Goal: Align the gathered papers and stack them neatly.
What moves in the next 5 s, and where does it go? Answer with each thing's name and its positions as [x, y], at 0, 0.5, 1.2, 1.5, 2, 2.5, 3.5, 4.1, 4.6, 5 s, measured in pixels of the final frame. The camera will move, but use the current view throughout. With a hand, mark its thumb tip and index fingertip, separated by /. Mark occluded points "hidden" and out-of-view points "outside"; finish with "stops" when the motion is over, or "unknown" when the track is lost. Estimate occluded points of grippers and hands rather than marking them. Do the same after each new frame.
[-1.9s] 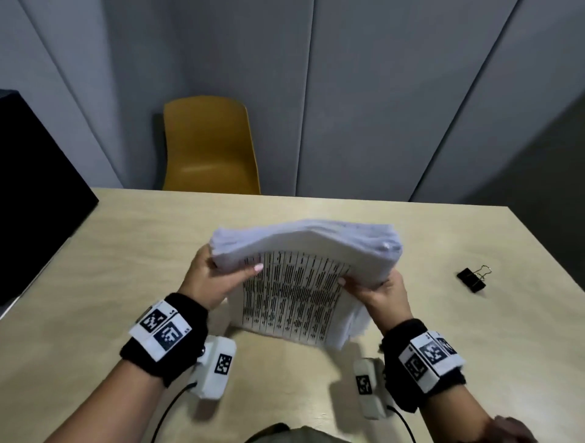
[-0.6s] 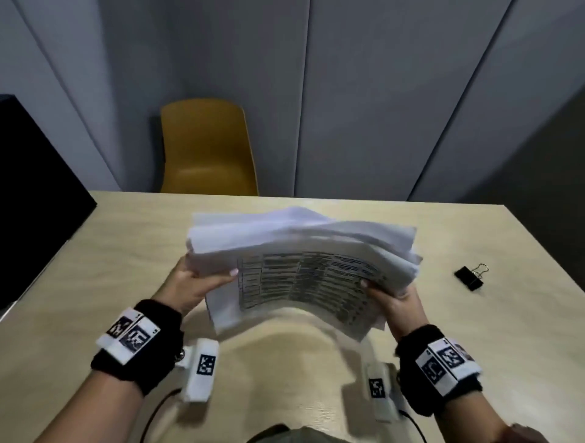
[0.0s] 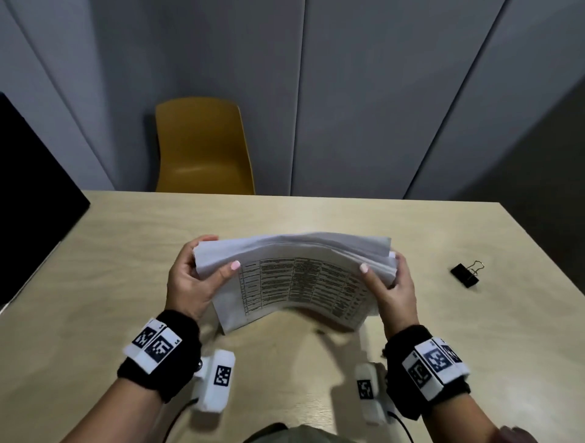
stack of printed papers: [296, 274] [297, 272] [295, 270] [295, 271] [294, 267] [291, 266] [288, 271] [291, 267] [293, 279] [314, 244]
left hand: [242, 265]/[219, 240] [217, 229]/[219, 251] [215, 230]/[218, 243] [215, 231]/[220, 249] [243, 265]/[228, 242] [228, 259]/[222, 242] [227, 264]/[189, 227] [234, 274]/[233, 265] [244, 280]/[238, 280] [254, 285]/[250, 269]
right hand: [360, 264]/[373, 246] [371, 230]/[371, 242] [372, 228]/[377, 235] [380, 239]/[378, 246] [347, 274]/[376, 232] [348, 274]/[351, 258] [359, 273]/[377, 229] [341, 289]/[340, 282] [351, 280]/[373, 261] [362, 255]/[360, 246]

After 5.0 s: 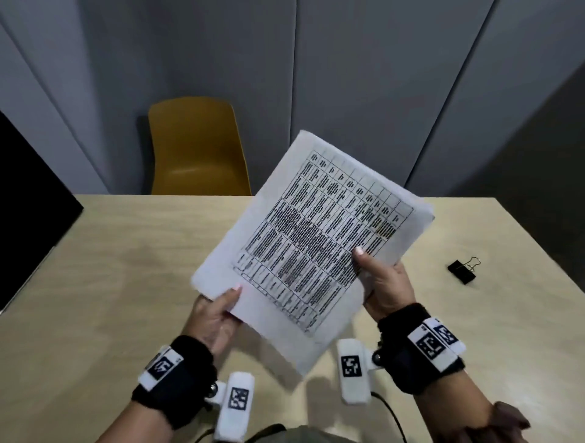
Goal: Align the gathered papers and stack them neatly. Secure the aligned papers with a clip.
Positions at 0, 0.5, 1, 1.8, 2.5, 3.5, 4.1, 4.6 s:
stack of printed papers: [309, 245] [297, 265] [296, 269] [300, 284] [305, 268] [304, 311] [327, 317] [311, 327]
black binder clip: [462, 271] [462, 271] [462, 271] [462, 271] [462, 271] [462, 271] [466, 262] [370, 301]
left hand: [249, 287]/[246, 271] [254, 258]/[252, 233] [247, 252]/[226, 220] [263, 274]/[240, 228] [267, 285]/[260, 270] [277, 329]/[257, 318] [307, 328]/[288, 318] [288, 343]/[275, 331]
right hand: [356, 255]/[355, 246] [334, 262]/[338, 246] [348, 257]/[358, 228] [346, 268]/[378, 213] [330, 290]/[333, 279] [362, 323]/[369, 328] [465, 271]/[466, 264] [360, 303]/[363, 297]

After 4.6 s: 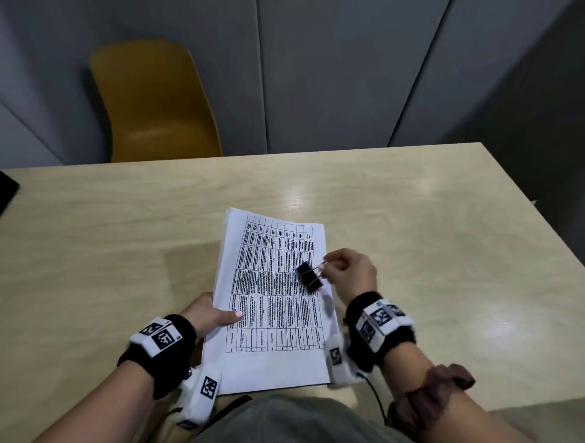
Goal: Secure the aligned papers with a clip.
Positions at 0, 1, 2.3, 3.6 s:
stack of printed papers: [272, 297] [248, 319] [252, 315] [245, 295]
black binder clip: [310, 277] [242, 239] [167, 272] [210, 244]
left hand: [246, 316]/[236, 304] [208, 334]/[197, 334] [210, 330]/[201, 338] [205, 300]/[196, 288]
right hand: [321, 270]/[322, 264] [285, 231]/[284, 205] [246, 268]/[245, 247] [294, 287]/[296, 277]

